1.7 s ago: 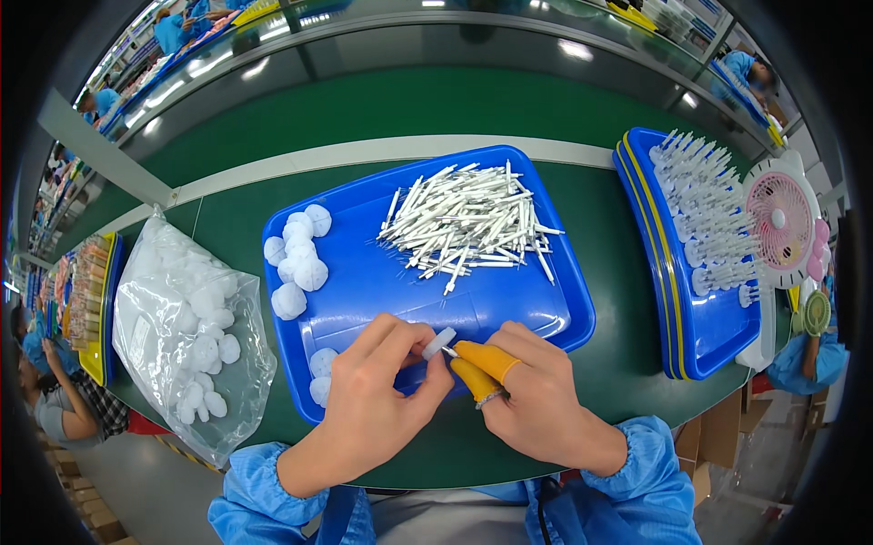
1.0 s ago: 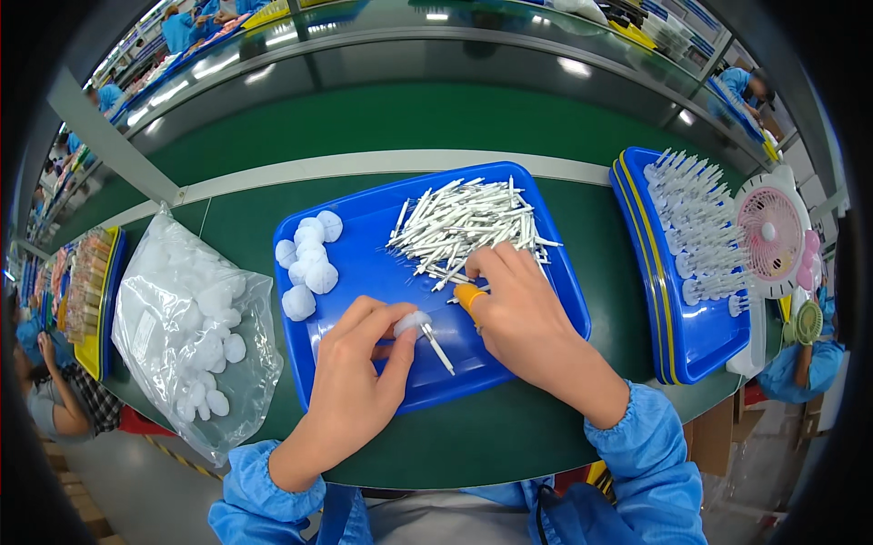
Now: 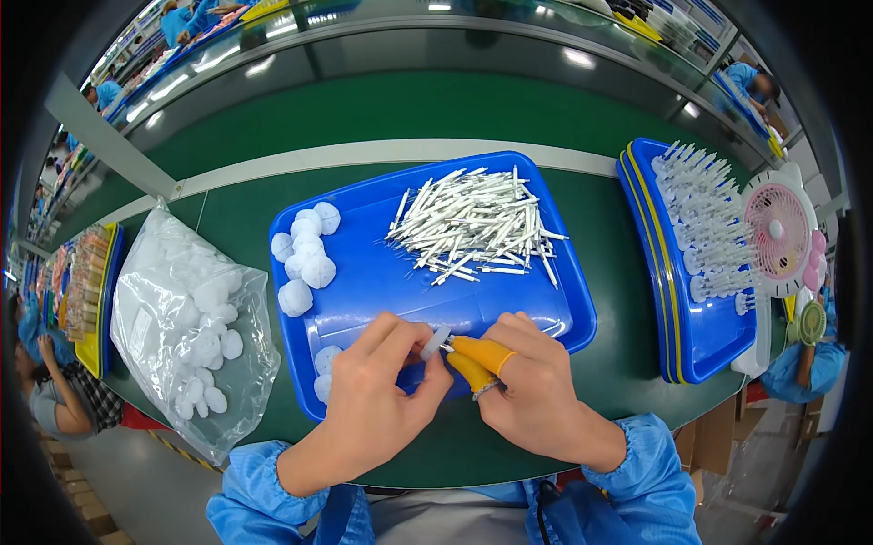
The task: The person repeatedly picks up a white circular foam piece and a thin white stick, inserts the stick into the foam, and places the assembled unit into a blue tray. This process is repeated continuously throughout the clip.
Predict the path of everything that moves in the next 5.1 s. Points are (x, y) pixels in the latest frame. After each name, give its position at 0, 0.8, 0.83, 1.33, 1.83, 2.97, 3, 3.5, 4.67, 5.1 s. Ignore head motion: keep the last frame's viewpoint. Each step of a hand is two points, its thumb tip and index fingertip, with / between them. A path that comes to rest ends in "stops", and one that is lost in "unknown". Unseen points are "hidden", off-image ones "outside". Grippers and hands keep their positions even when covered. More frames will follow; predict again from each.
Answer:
white round disc: (435, 342) (397, 311) (400, 313) (426, 329) (429, 339) (430, 333) (430, 333) (436, 333) stops
thin white stick: (450, 344) (430, 342) (430, 346) (456, 361) hidden (442, 381) (441, 381) hidden hidden hidden
thin white stick: (447, 347) (437, 335) (437, 339) (463, 352) hidden (455, 376) (452, 375) hidden hidden hidden
thin white stick: hidden (445, 302) (448, 307) (453, 332) (442, 346) (466, 370) (463, 371) hidden hidden hidden
left hand: (435, 357)/(430, 340) (399, 320)/(395, 312) (401, 323)/(398, 315) (429, 344)/(424, 326) (430, 353)/(423, 335) (429, 346)/(426, 329) (429, 346)/(426, 329) (435, 349)/(427, 335) (446, 362)/(438, 304) (447, 363)/(438, 306)
right hand: (479, 389)/(467, 362) (476, 322)/(468, 310) (479, 331)/(467, 314) (499, 361)/(467, 333) (476, 386)/(461, 360) (497, 385)/(468, 349) (496, 385)/(468, 349) (483, 381)/(467, 358) (499, 386)/(463, 342) (500, 399)/(462, 361)

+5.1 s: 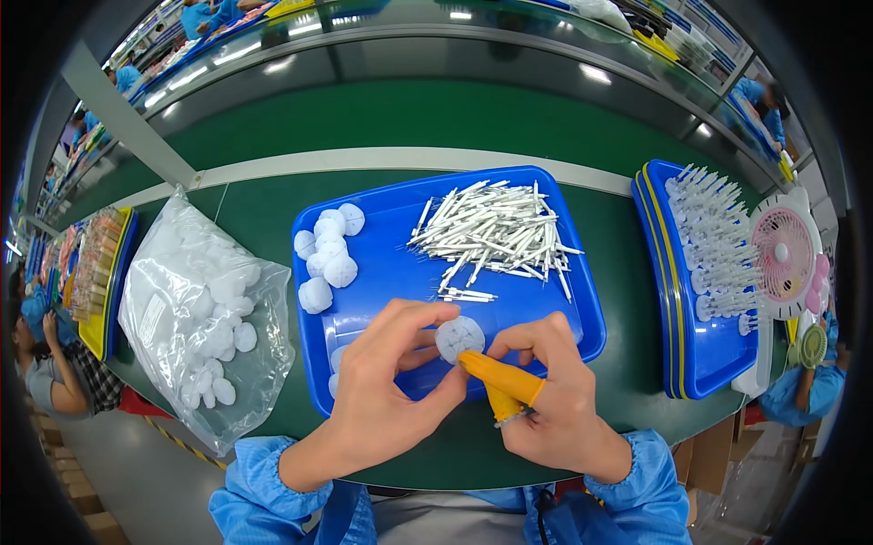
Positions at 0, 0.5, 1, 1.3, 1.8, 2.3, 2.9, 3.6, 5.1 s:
white round disc: (460, 339) (466, 351) (470, 356) (473, 357) (469, 356) (471, 356) (468, 351) (473, 356) (745, 347)
left hand: (462, 369)/(458, 313) (467, 380)/(462, 317) (469, 384)/(470, 320) (467, 386)/(471, 325) (468, 385)/(466, 323) (470, 383)/(467, 321) (466, 383)/(463, 319) (467, 387)/(467, 325) (443, 390)/(454, 350)
right hand: (510, 406)/(477, 367) (519, 394)/(490, 349) (520, 396)/(484, 355) (518, 389)/(487, 351) (519, 401)/(483, 361) (508, 402)/(479, 361) (522, 388)/(495, 347) (528, 397)/(502, 357) (751, 351)/(753, 344)

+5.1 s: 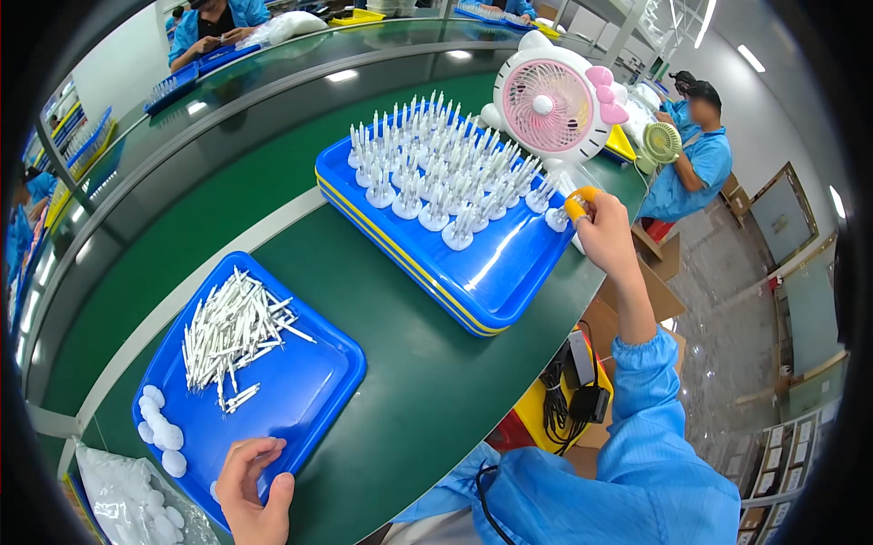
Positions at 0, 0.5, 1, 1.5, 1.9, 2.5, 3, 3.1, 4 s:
white round disc: (245, 485) (245, 485) (235, 489) (254, 487) (256, 482) (264, 411) (291, 412) (293, 416) (285, 429)
left hand: (285, 473)/(269, 440) (259, 467)/(244, 440) (235, 491)/(212, 480) (255, 500)/(228, 488) (250, 494)/(236, 486) (239, 426)/(234, 414) (272, 432)/(274, 420) (265, 430)/(271, 424) (271, 447)/(256, 437)
right hand: (575, 211)/(574, 203) (587, 214)/(584, 196) (333, 385)/(304, 370) (262, 390)/(256, 383) (305, 411)/(299, 405) (328, 386)/(308, 383) (318, 436)/(274, 420) (308, 435)/(267, 428) (317, 448)/(283, 435)

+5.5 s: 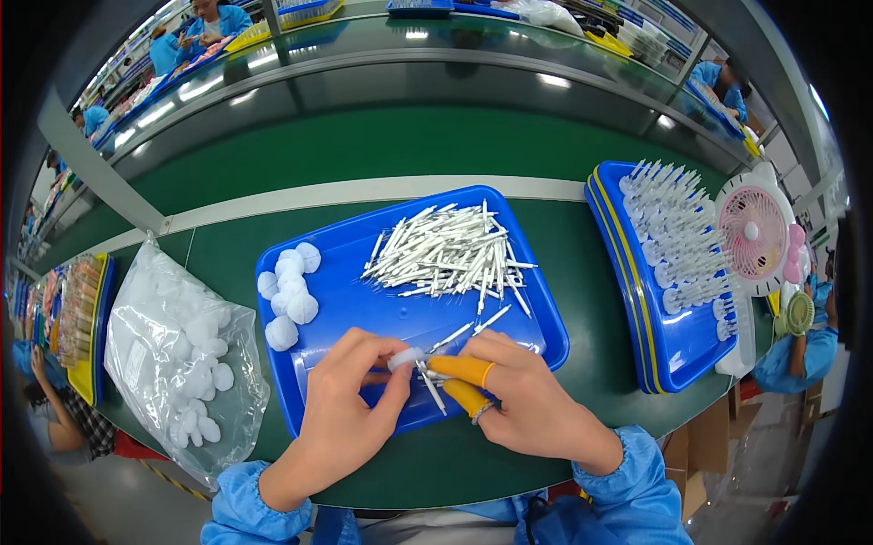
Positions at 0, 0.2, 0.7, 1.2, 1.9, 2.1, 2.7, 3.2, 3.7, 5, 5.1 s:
white round disc: (405, 358) (408, 359) (407, 360) (411, 364) (385, 342) (396, 354) (403, 358) (408, 360) (410, 369) (410, 359) (409, 359)
thin white stick: (434, 392) (436, 391) (441, 387) (427, 380) (407, 371) (426, 387) (430, 389) hidden hidden (437, 392) hidden
thin white stick: (435, 375) (434, 370) (432, 368) (423, 371) (414, 370) (434, 382) (437, 383) hidden hidden (442, 387) hidden
thin white stick: hidden hidden hidden hidden (437, 342) (428, 364) (431, 363) (425, 363) (419, 373) hidden hidden
left hand: (406, 370)/(405, 353) (410, 371)/(411, 353) (410, 372)/(399, 359) (413, 378)/(406, 365) (380, 354)/(376, 339) (395, 368)/(393, 353) (402, 370)/(401, 356) (409, 374)/(398, 362) (410, 385)/(407, 367) (405, 374)/(400, 360) (411, 375)/(402, 362)
right hand: (468, 401)/(439, 370) (476, 401)/(446, 368) (472, 405)/(445, 369) (456, 405)/(433, 375) (470, 352)/(457, 339) (464, 390)/(431, 355) (473, 402)/(449, 370) (459, 398)/(442, 372) (445, 401)/(421, 374) (468, 397)/(448, 370) (460, 401)/(443, 379)

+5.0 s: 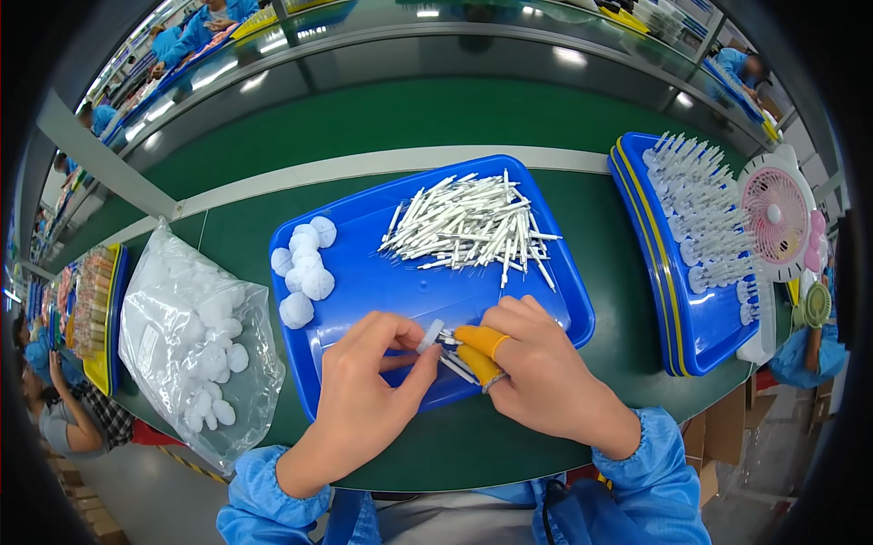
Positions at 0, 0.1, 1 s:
left hand: (424, 351)/(419, 335) (430, 351)/(421, 338) (440, 357)/(426, 307)
right hand: (490, 374)/(469, 347) (481, 378)/(464, 356) (494, 377)/(469, 328)

